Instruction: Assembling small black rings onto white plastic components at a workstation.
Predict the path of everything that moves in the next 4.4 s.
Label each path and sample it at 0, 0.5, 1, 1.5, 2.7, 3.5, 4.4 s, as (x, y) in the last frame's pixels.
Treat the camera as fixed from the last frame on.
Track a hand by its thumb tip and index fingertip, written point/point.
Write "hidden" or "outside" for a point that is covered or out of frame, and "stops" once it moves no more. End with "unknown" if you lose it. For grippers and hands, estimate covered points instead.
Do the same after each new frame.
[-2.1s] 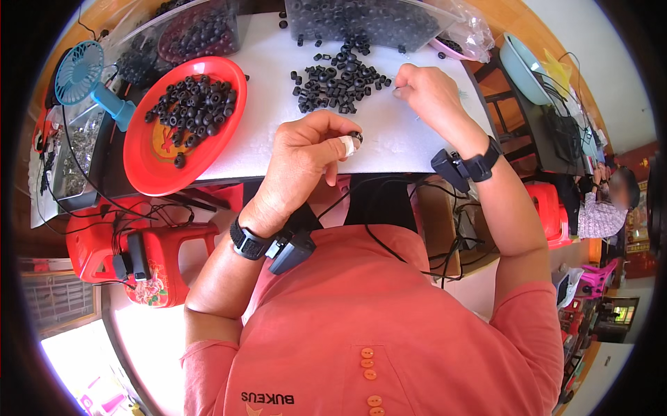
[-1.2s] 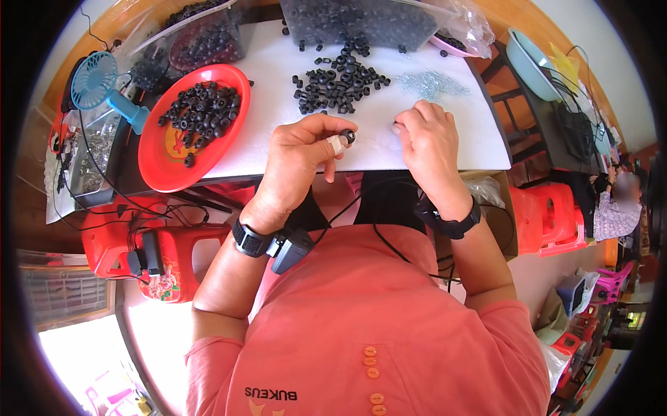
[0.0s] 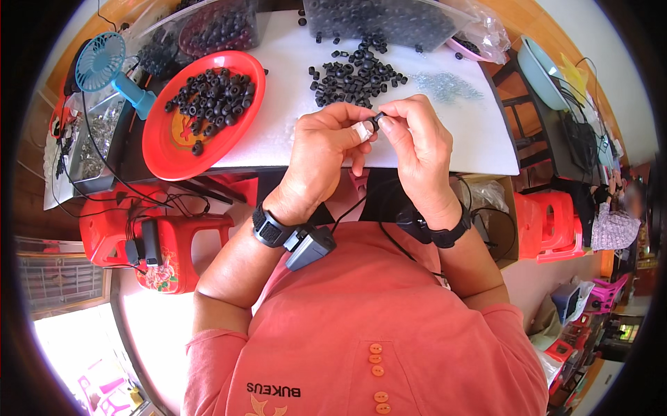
round black plastic cap: (372, 124) (373, 125) (376, 127) (375, 130) (354, 140) hidden hidden
left hand: (370, 121)/(374, 119) (371, 124)/(374, 121) (373, 127)/(375, 125) (373, 130)/(376, 125) (349, 144)/(350, 150) (369, 77)/(372, 67) (391, 86)/(395, 77)
right hand: (385, 117)/(390, 113) (388, 123)/(391, 119) (388, 130)/(391, 122) (392, 133)/(389, 127) (383, 150)/(403, 145) (428, 110)/(427, 103) (435, 119)/(440, 114)

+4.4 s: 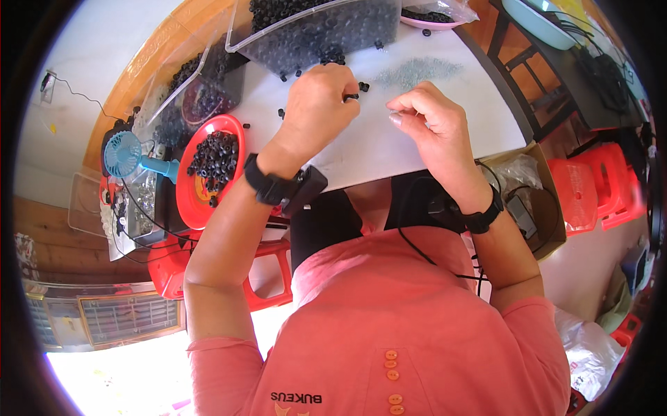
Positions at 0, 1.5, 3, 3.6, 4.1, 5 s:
round black plastic cap: (351, 97) (340, 151) (323, 152) (337, 139) (341, 139) (343, 147)
small black ring insert: hidden hidden (375, 124) (373, 127) (339, 131) (341, 143)
left hand: (350, 100)/(351, 89) (337, 154)/(341, 145) (319, 155)/(325, 146) (331, 144)/(339, 132) (333, 143)/(341, 134) (340, 147)/(342, 143)
right hand: (399, 117)/(399, 111) (353, 147)/(352, 143) (384, 129)/(384, 126) (376, 129)/(378, 123) (342, 131)/(346, 125) (349, 143)/(351, 140)

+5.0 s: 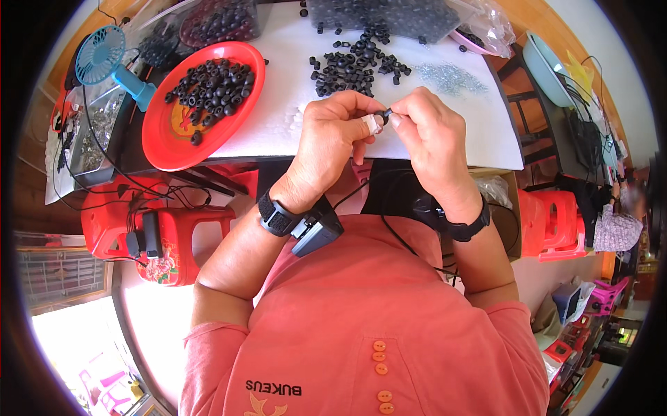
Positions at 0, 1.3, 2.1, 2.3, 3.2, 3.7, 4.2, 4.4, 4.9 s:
round black plastic cap: (381, 118) (383, 118) (379, 119) (377, 118) (385, 146) hidden hidden hidden hidden
left hand: (380, 117)/(380, 114) (380, 122)/(381, 115) (378, 121)/(379, 115) (374, 121)/(377, 115) (380, 138)/(381, 146) (251, 86)/(246, 73) (374, 52)/(377, 52) (373, 54)/(372, 54) (387, 69)/(386, 62)
right hand: (395, 116)/(401, 114) (397, 122)/(399, 114) (394, 128)/(392, 118) (382, 135)/(386, 119) (372, 143)/(392, 143) (439, 110)/(439, 107) (436, 116)/(438, 113) (439, 115)/(440, 110) (442, 118)/(442, 112)

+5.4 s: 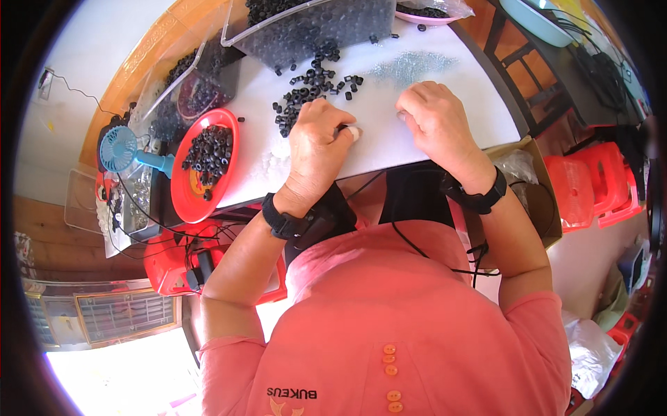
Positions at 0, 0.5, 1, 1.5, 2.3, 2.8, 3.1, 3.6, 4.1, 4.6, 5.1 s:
round black plastic cap: (342, 128) (335, 142) (333, 148) (329, 152) (311, 150) (310, 154) (323, 147) (333, 143) (332, 140) (334, 144) (336, 145)
small black ring insert: hidden hidden hidden hidden (361, 89) (370, 112) (374, 116) (369, 116) (370, 119) (341, 132) (334, 138)
left hand: (351, 133)/(350, 121) (333, 150)/(333, 124) (320, 149)/(317, 126) (314, 150)/(318, 130) (305, 151)/(313, 139) (305, 155)/(314, 145) (316, 150)/(326, 139) (327, 146)/(337, 135) (326, 145)/(335, 134) (330, 150)/(337, 140) (334, 150)/(339, 142)
right hand: (408, 112)/(407, 109) (361, 133)/(362, 129) (338, 139)/(339, 136) (331, 157)/(326, 148) (365, 90)/(358, 87) (375, 111)/(370, 107) (382, 113)/(375, 108) (373, 117)/(373, 114) (375, 120)/(374, 116) (349, 128)/(350, 123) (341, 136)/(344, 132)

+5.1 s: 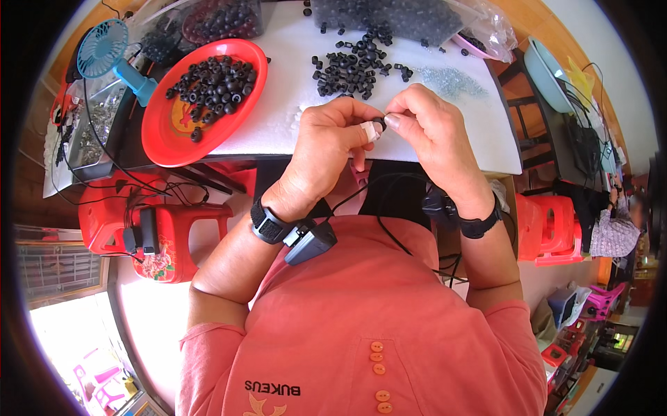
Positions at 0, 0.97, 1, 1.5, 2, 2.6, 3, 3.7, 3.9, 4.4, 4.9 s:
left hand: (378, 127)/(381, 122) (372, 124)/(374, 118) (373, 124)/(374, 118) (372, 122)/(375, 118) (374, 125)/(377, 120) (373, 128)/(376, 122) (379, 128)/(384, 127) (224, 74)/(225, 68) (330, 91)/(332, 71) (415, 82)/(409, 76) (440, 84)/(433, 98)
right hand: (394, 117)/(400, 114) (389, 120)/(394, 117) (390, 121)/(394, 118) (387, 119)/(392, 119) (388, 130)/(391, 121) (381, 141)/(390, 135) (380, 131)/(401, 132) (443, 110)/(443, 104) (447, 109)/(446, 100) (448, 108)/(451, 103) (444, 100)/(453, 99)

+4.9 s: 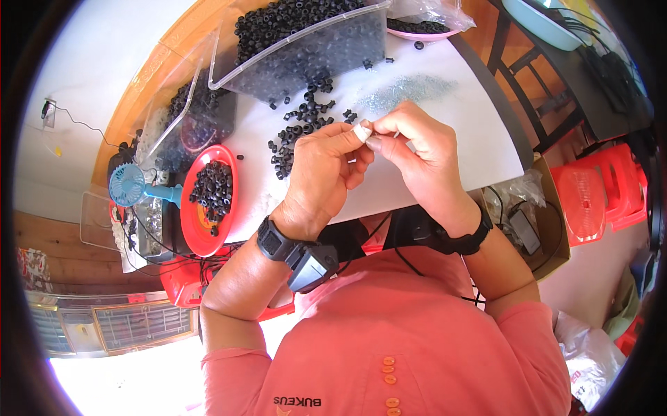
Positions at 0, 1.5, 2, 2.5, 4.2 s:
round black plastic cap: hidden hidden (343, 113) (360, 109) (316, 195)
left hand: (367, 123)/(372, 138) (354, 180)/(347, 130) (320, 148)/(321, 131) (349, 109)/(356, 98) (311, 200)/(320, 188)
right hand: (379, 137)/(383, 135) (384, 140)/(395, 139) (385, 141)/(396, 139) (385, 143)/(394, 141) (343, 156)/(340, 153)

